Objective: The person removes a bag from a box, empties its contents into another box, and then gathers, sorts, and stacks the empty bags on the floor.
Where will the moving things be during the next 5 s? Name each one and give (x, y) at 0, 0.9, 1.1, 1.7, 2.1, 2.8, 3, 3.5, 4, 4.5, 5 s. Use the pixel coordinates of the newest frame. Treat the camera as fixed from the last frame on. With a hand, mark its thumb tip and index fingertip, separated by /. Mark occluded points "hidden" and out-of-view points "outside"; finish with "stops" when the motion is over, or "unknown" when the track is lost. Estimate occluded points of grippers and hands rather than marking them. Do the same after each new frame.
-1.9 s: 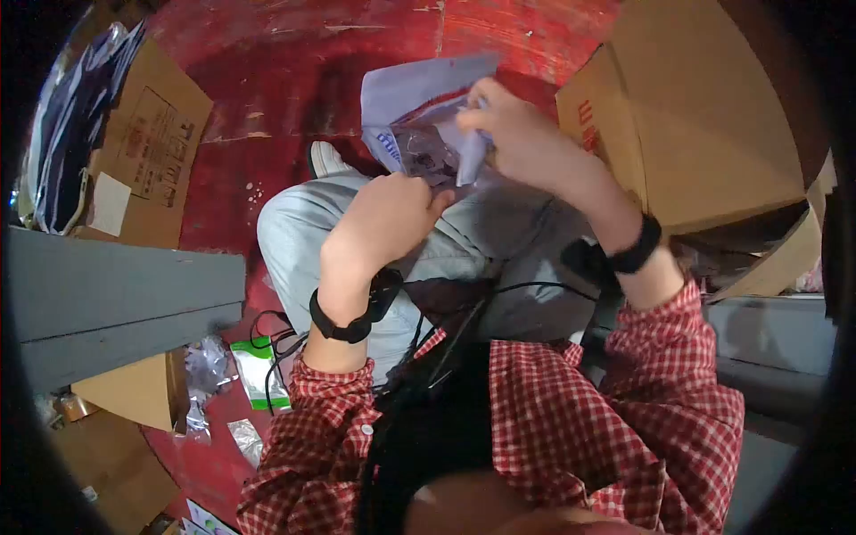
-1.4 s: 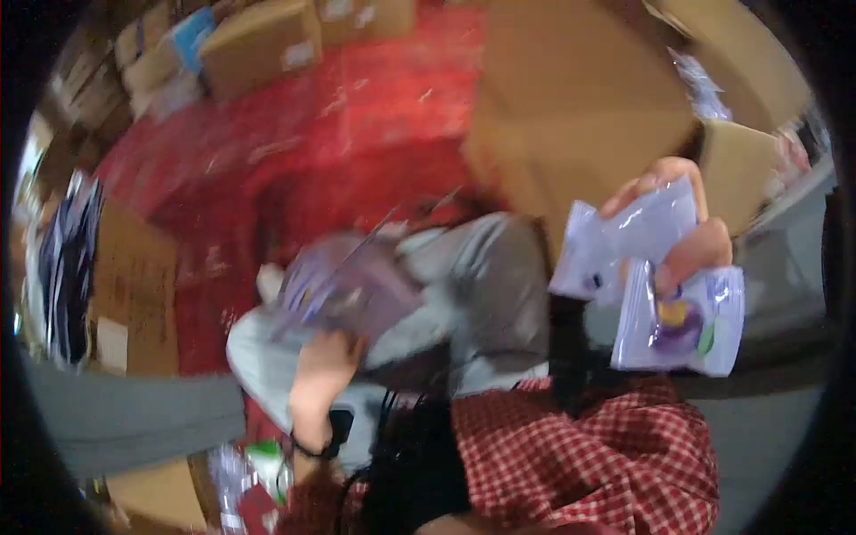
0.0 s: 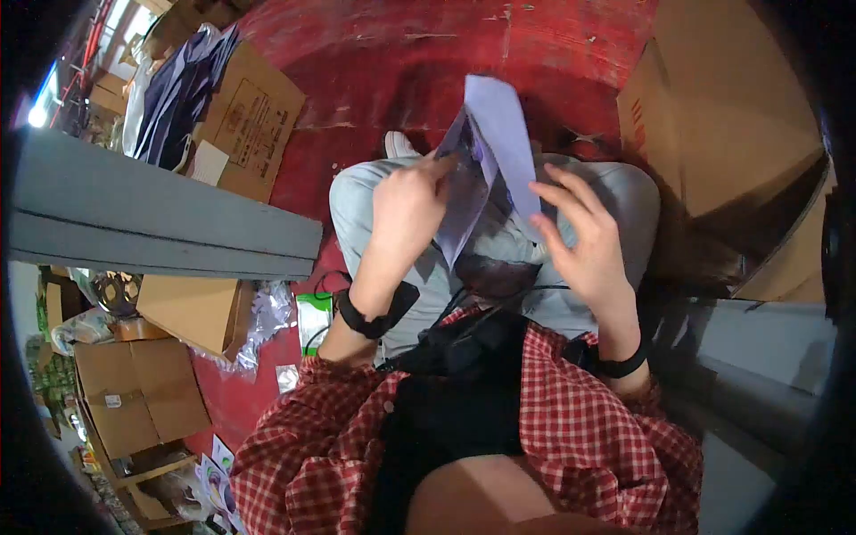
purple plum bag: (484, 160) (382, 17) (414, 68) (505, 0) outside hidden hidden hidden outside outside hidden
left hand: (438, 185)/(450, 164) (340, 85)/(315, 26) (407, 117)/(359, 62) (445, 143)/(463, 126) (365, 126)/(365, 98) unknown
right hand: (542, 218)/(542, 190) (440, 161)/(409, 92) (497, 114)/(495, 107) (626, 62)/(628, 65) (613, 22)/outside (696, 233)/(712, 208) (703, 238)/(713, 219) (684, 228)/(693, 211) (588, 209)/(589, 186) (574, 220)/(577, 191) (632, 236)/(633, 199)

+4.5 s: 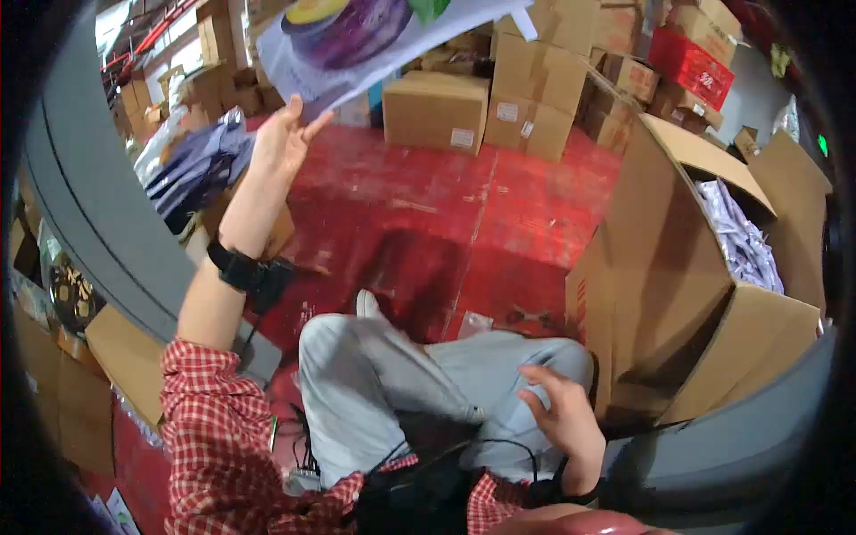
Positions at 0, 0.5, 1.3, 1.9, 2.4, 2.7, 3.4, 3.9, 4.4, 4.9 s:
purple plum bag: (374, 37) (703, 30) (518, 157) (397, 250) (402, 281) (430, 288) (458, 337) (419, 291) (439, 247) (438, 280)
left hand: (294, 98)/(301, 98) outside (280, 5)/(274, 10) (328, 292)/(334, 283) (321, 309)/(322, 301) (342, 305)/(332, 294) (427, 364)/(459, 351) (362, 291)/(363, 284) (360, 245)/(365, 262) (212, 148)/(208, 147)
right hand: (526, 394)/(530, 373) (573, 403)/(575, 376) (551, 419)/(558, 379) (451, 296)/(431, 253) (467, 297)/(467, 291) (496, 293)/(499, 292) (475, 386)/(465, 375) (536, 328)/(525, 307) (532, 341)/(515, 324) (520, 334)/(497, 321)

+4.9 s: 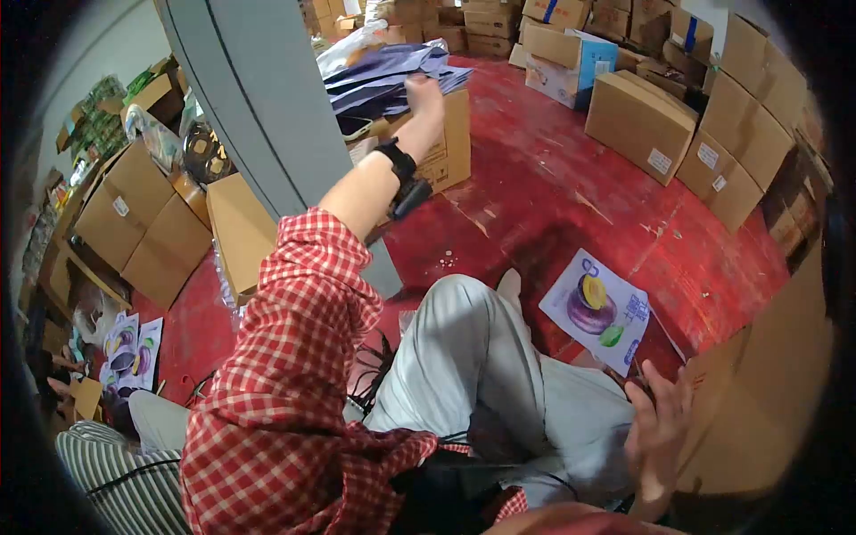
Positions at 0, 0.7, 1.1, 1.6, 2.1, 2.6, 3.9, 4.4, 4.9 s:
purple plum bag: hidden hidden (407, 64) (418, 33) (510, 135) (634, 329) stops
stack of purple plum bags: hidden hidden hidden hidden hidden hidden (396, 108) (425, 97) hidden
left hand: (429, 78)/(424, 76) (425, 61)/(404, 38) (385, 61)/(382, 57) (399, 22)/(396, 20) (621, 201)/(625, 193) (613, 250)/(612, 232) (415, 114)/(412, 107) (412, 67)/(410, 63) unknown
right hand: (646, 408)/(638, 385) (630, 397)/(629, 384) (625, 389)/(626, 379) (627, 391)/(625, 375) (636, 387)/(639, 378) (638, 427)/(646, 414) (613, 420)/(622, 404) (608, 423)/(616, 409) unknown

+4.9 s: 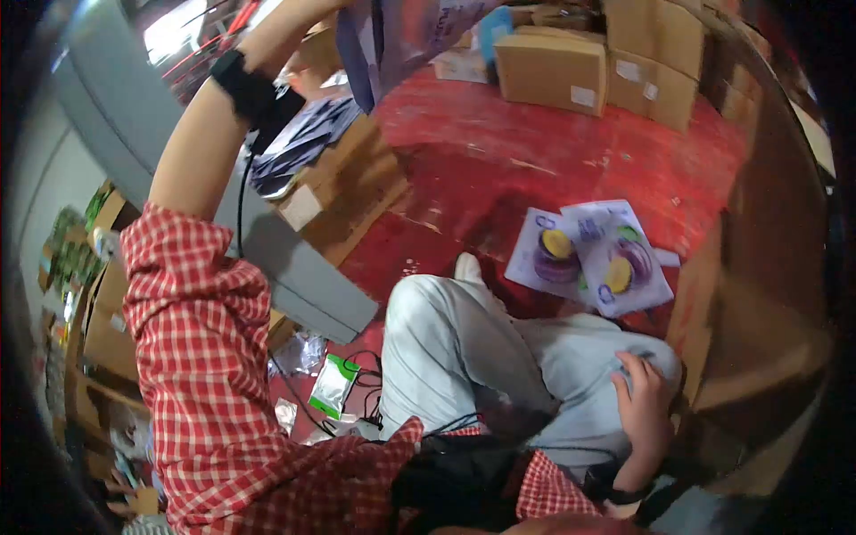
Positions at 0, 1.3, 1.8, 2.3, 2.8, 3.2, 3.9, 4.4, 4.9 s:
stack of purple plum bags: hidden (587, 226) (578, 226) (571, 215) (562, 236) (564, 223) (532, 157) (531, 145) (566, 210)
purple plum bag: hidden hidden hidden hidden hidden hidden (587, 243) (582, 224) (601, 93)

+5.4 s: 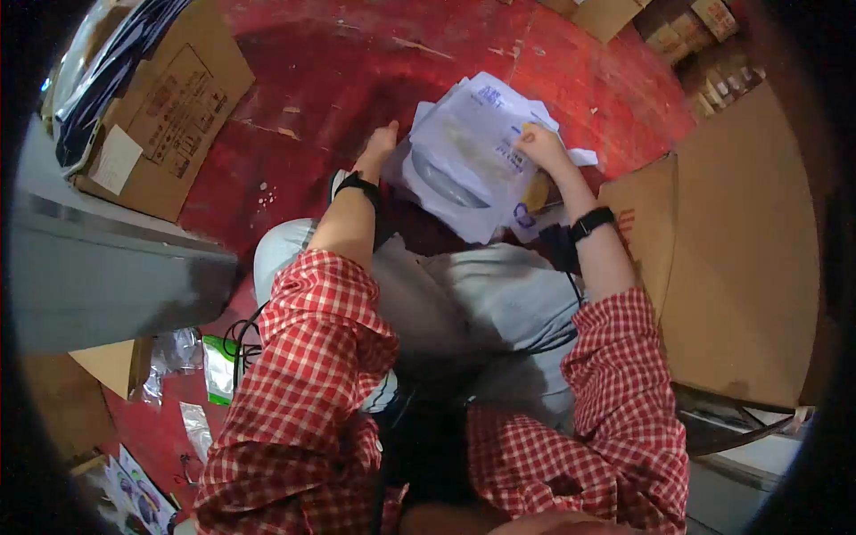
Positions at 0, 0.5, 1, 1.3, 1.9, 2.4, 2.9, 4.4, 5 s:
purple plum bag: (418, 184) (418, 184) (418, 184) (418, 184) (449, 180) (468, 178) (481, 180) (450, 183) (466, 145)
purple plum bag: (538, 201) (538, 201) (538, 201) (565, 157) (477, 145) hidden hidden hidden hidden
stack of purple plum bags: (461, 167) (469, 162) (430, 101) (445, 135) (468, 170) (411, 89) (425, 102) (480, 121) (480, 166)
left hand: (395, 122)/(398, 136) (422, 154)/(420, 141) (392, 110)/(384, 101) (413, 132)/(406, 120) (437, 148)/(432, 147) (371, 112)/(370, 104) (380, 116)/(378, 108) (422, 125)/(440, 139) (451, 172)/(450, 167)
right hand: (516, 144)/(525, 133) (472, 206)/(463, 175) (562, 195)/(578, 190) (574, 118)/(582, 113) (433, 193)/(429, 178) (508, 176)/(533, 159) (530, 146)/(555, 130) (574, 143)/(555, 151) (515, 166)/(529, 162)

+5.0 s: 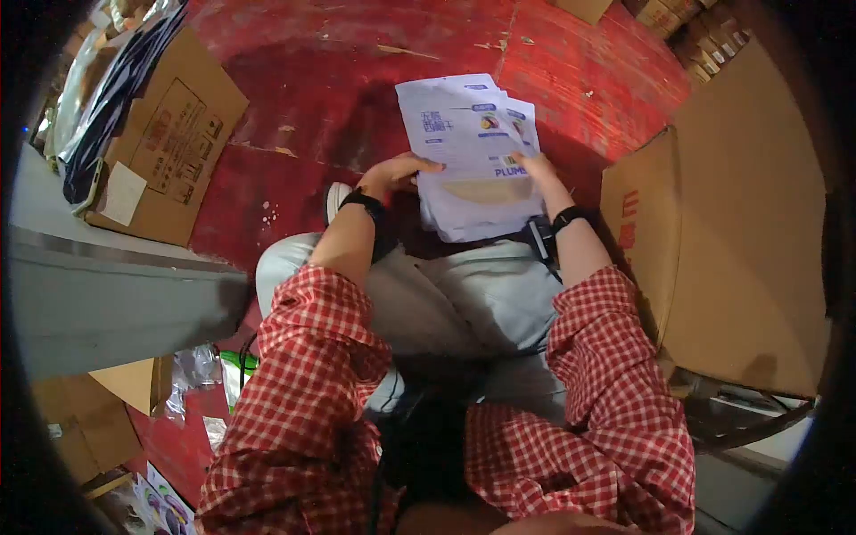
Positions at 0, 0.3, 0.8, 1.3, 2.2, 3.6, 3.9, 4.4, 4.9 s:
purple plum bag: (461, 140) (456, 129) (470, 123) (442, 107) (468, 134) (468, 134) (468, 134) (468, 134) hidden
stack of purple plum bags: (475, 160) (459, 133) (471, 133) (443, 114) (465, 118) (465, 118) (465, 118) (465, 118) hidden
bunch of purple plum bags: hidden hidden hidden hidden (99, 89) outside (273, 13) (333, 47) (524, 16)
left hand: (442, 170)/(443, 166) (429, 127)/(426, 106) (409, 128)/(409, 124) (410, 122)/(406, 127) (100, 107)/(88, 95) outside (292, 37)/(291, 38) (280, 36)/(299, 28) outside
right hand: (514, 156)/(530, 151) (507, 132)/(507, 122) (534, 145)/(517, 142) (501, 152)/(496, 149) (534, 132)/(546, 113) (498, 89)/(496, 73) outside (539, 39)/(535, 23) (605, 28)/outside

